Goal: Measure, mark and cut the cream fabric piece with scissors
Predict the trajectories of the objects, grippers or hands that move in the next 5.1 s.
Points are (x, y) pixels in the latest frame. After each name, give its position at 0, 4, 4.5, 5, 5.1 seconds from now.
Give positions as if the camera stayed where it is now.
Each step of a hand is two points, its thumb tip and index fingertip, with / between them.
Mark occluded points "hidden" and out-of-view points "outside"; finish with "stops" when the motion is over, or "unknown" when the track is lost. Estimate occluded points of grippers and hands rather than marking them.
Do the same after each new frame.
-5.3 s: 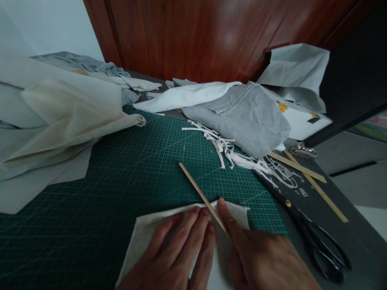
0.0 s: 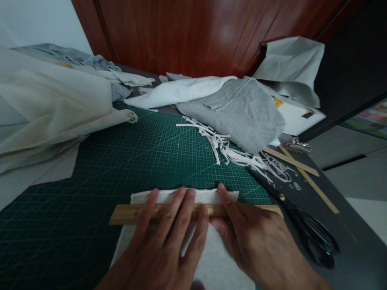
right hand: (217, 218)/(218, 186) (220, 226)/(205, 201) (219, 219)/(205, 194) (216, 213)/(205, 190) (217, 213)/(206, 190)

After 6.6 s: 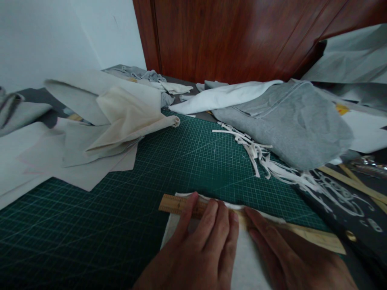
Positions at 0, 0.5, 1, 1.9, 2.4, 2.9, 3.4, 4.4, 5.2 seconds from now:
wooden ruler: (241, 221) (241, 221) (241, 221) (242, 220) (234, 215) (231, 215) (235, 217) (234, 220) (234, 223)
pink tailor's chalk: hidden hidden hidden hidden hidden hidden hidden (236, 176) (185, 197)
right hand: (267, 239)/(246, 212) (270, 238)/(243, 211) (267, 242)/(253, 216) unknown

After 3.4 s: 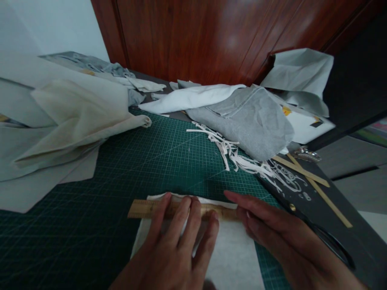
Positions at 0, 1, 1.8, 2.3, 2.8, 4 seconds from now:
pink tailor's chalk: hidden (204, 174) (154, 202) (145, 201) (149, 194) (147, 202)
left hand: (217, 281)/(214, 219) (225, 285)/(213, 222) (205, 264)/(206, 231) (205, 269)/(203, 246) (206, 268)/(209, 234) (209, 269)/(207, 238)
right hand: (256, 227)/(237, 198) (197, 174)/(203, 180) (143, 212)/(148, 229) (144, 200)/(135, 216) (146, 200)/(138, 201) (151, 197)/(145, 214)

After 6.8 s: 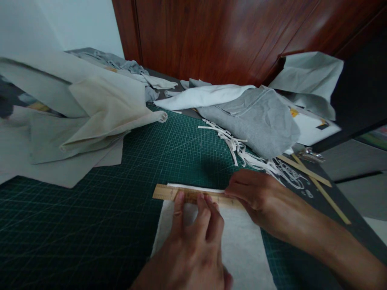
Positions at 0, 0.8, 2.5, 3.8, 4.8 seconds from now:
wooden ruler: (212, 200) (215, 199) hidden (279, 243) (283, 241)
cream fabric piece: (209, 237) (209, 237) (209, 237) outside outside
right hand: (234, 193)/(229, 207) (263, 195)/(253, 208) (268, 190)/(258, 195) (294, 216)/(281, 223) (283, 240)/(278, 236)

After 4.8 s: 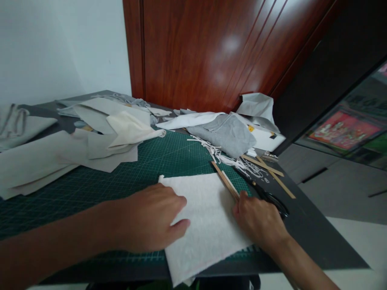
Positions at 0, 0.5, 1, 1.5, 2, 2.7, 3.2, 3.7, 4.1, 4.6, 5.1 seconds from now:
wooden ruler: (242, 203) (254, 212) (236, 199) (224, 204) (215, 201) (219, 195) (228, 187) (227, 185) (226, 191) (217, 188) (205, 191)
cream fabric piece: (204, 222) (225, 214) (226, 220) (207, 223) (191, 226) (212, 218) (205, 207) (202, 210) (206, 210) (202, 210) (200, 207)
left hand: (179, 220)/(175, 222) (232, 218)/(227, 194) (251, 248)/(247, 218) (206, 258)/(216, 219) (158, 220)/(159, 218) (207, 200)/(214, 185) (194, 212)/(214, 193) (189, 218)/(189, 224) (207, 213)/(212, 197) (195, 229)/(208, 198) (187, 222)/(196, 202)
right hand: (241, 201)/(241, 203) (242, 195)/(242, 201) (225, 162)/(228, 181) (217, 169)/(220, 186) (209, 177)/(209, 191) (217, 174)/(214, 181) (224, 175)/(221, 183) (224, 175)/(220, 185) (222, 177)/(219, 184) (205, 187)/(202, 187) (208, 196)/(201, 187)

